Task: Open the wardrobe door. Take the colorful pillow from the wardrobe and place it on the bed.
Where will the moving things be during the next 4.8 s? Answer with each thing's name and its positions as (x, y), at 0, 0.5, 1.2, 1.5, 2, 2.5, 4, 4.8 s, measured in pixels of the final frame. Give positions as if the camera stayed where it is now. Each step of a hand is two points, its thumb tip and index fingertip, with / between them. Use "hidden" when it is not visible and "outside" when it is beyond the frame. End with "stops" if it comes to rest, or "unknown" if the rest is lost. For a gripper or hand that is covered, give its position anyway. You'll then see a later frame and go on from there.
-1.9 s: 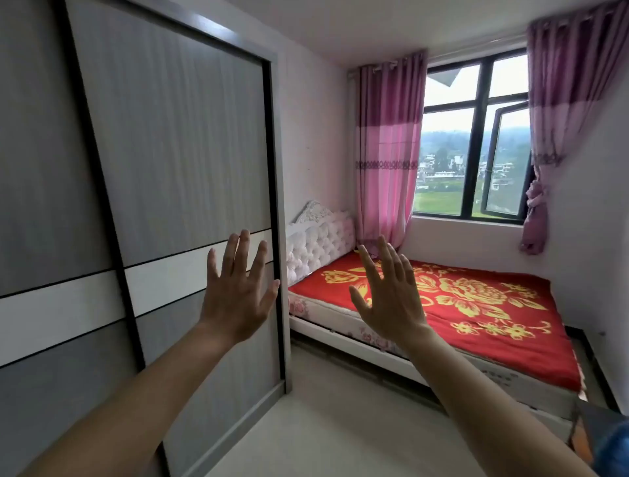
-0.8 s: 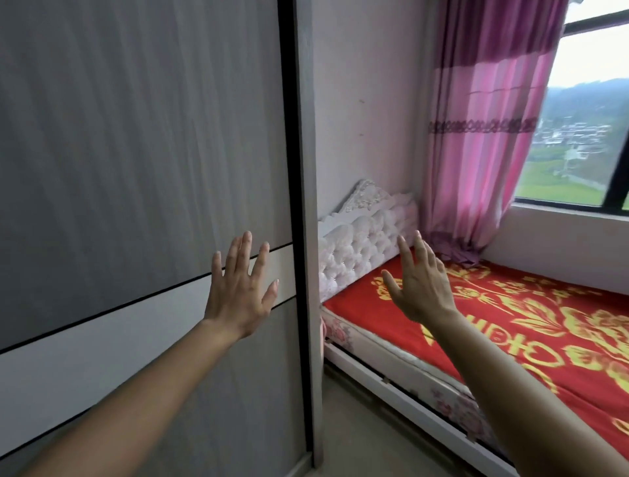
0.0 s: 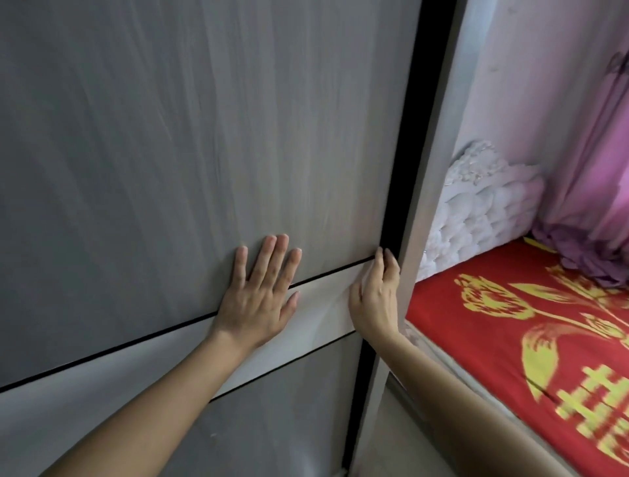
gray sliding wardrobe door with white stripe: (216, 354) (198, 359) (107, 397) (22, 432) outside outside outside hidden
left hand: (297, 289)/(293, 247) (287, 297)/(287, 259) (195, 362)/(176, 315) (122, 398)/(82, 356) outside outside (216, 373)/(207, 349) (219, 405)/(208, 381)
right hand: (363, 281)/(380, 250) (372, 291)/(391, 248) (318, 300)/(328, 261) (271, 326)/(278, 275) (162, 370)/(171, 311) (68, 422)/(42, 359) (289, 355)/(284, 335) (258, 390)/(257, 365)

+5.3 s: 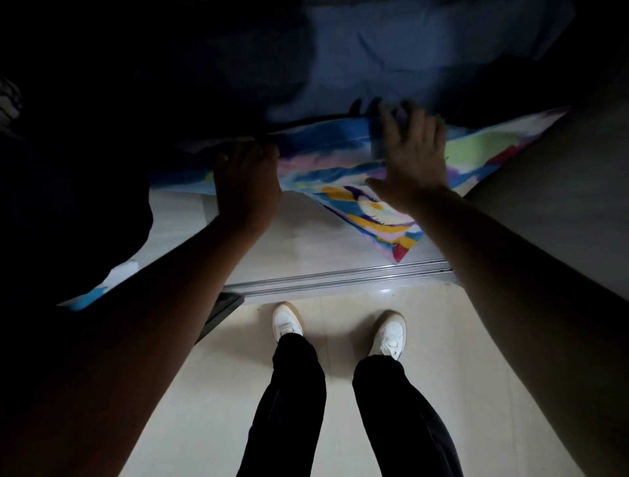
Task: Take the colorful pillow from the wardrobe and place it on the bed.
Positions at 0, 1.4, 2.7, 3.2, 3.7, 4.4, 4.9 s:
colorful patterned pillow: (332, 172) (531, 452) hidden hidden hidden hidden outside
left hand: (263, 171)/(265, 168) outside unknown
right hand: (372, 181)/(387, 105) outside unknown

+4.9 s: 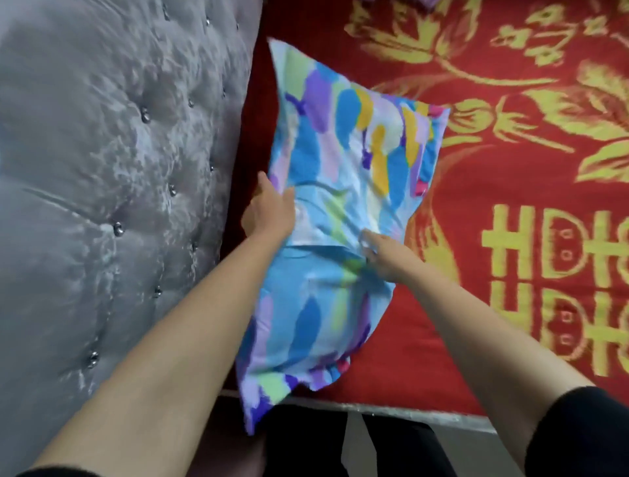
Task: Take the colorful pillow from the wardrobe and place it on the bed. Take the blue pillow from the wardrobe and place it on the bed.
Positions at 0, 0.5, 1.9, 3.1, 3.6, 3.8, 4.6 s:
colorful patterned pillow: (332, 226) (318, 218) (314, 167) (320, 183) stops
left hand: (292, 188)/(262, 180) (275, 242)/(263, 227) (269, 215)/(258, 199) (264, 201)/(62, 0) unknown
right hand: (363, 251)/(362, 239) (356, 254)/(394, 244) (355, 213)/(376, 191) (582, 104)/outside unknown

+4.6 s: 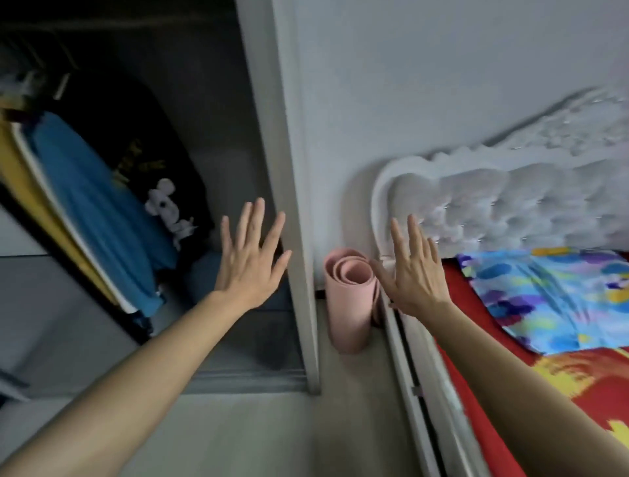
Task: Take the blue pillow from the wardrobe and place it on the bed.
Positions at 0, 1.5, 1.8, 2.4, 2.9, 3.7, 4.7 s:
plain blue pillow: (211, 280) (211, 280) (211, 280) (211, 280) (233, 268) (227, 308) (172, 289)
left hand: (286, 252)/(276, 214) (178, 224)/(175, 206) (196, 238)/(197, 224) (222, 271)/(221, 256) (219, 287)/(225, 264) (209, 306)/(211, 306) (171, 304)/(179, 296)
right hand: (376, 262)/(399, 221) (217, 229)/(226, 207) (217, 241)/(230, 225) (253, 268)/(260, 251) (256, 287)/(262, 269) (250, 317)/(258, 311) (206, 320)/(208, 317)

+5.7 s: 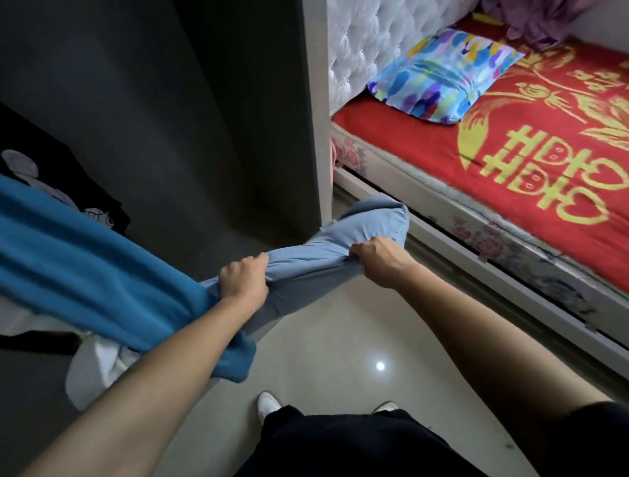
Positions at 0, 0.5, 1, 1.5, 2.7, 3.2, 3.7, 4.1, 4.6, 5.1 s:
plain blue pillow: (307, 268) (421, 278) (477, 190) (520, 63) (483, 22) (453, 66) (448, 71) (438, 68) stops
left hand: (256, 275)/(261, 263) (390, 244)/(404, 239) (458, 137)/(469, 125) (481, 56)/(483, 15) outside (437, 33)/(429, 42) (416, 53)/(407, 65) (388, 48)/(384, 58) (419, 61)/(414, 55) (416, 65)/(410, 58)
right hand: (366, 258)/(355, 255) (473, 312)/(474, 250) (557, 163)/(541, 149) (587, 12)/(571, 3) outside (445, 57)/(455, 58) (472, 68)/(489, 83) (455, 64)/(464, 79) (453, 80)/(468, 84) (439, 79)/(453, 75)

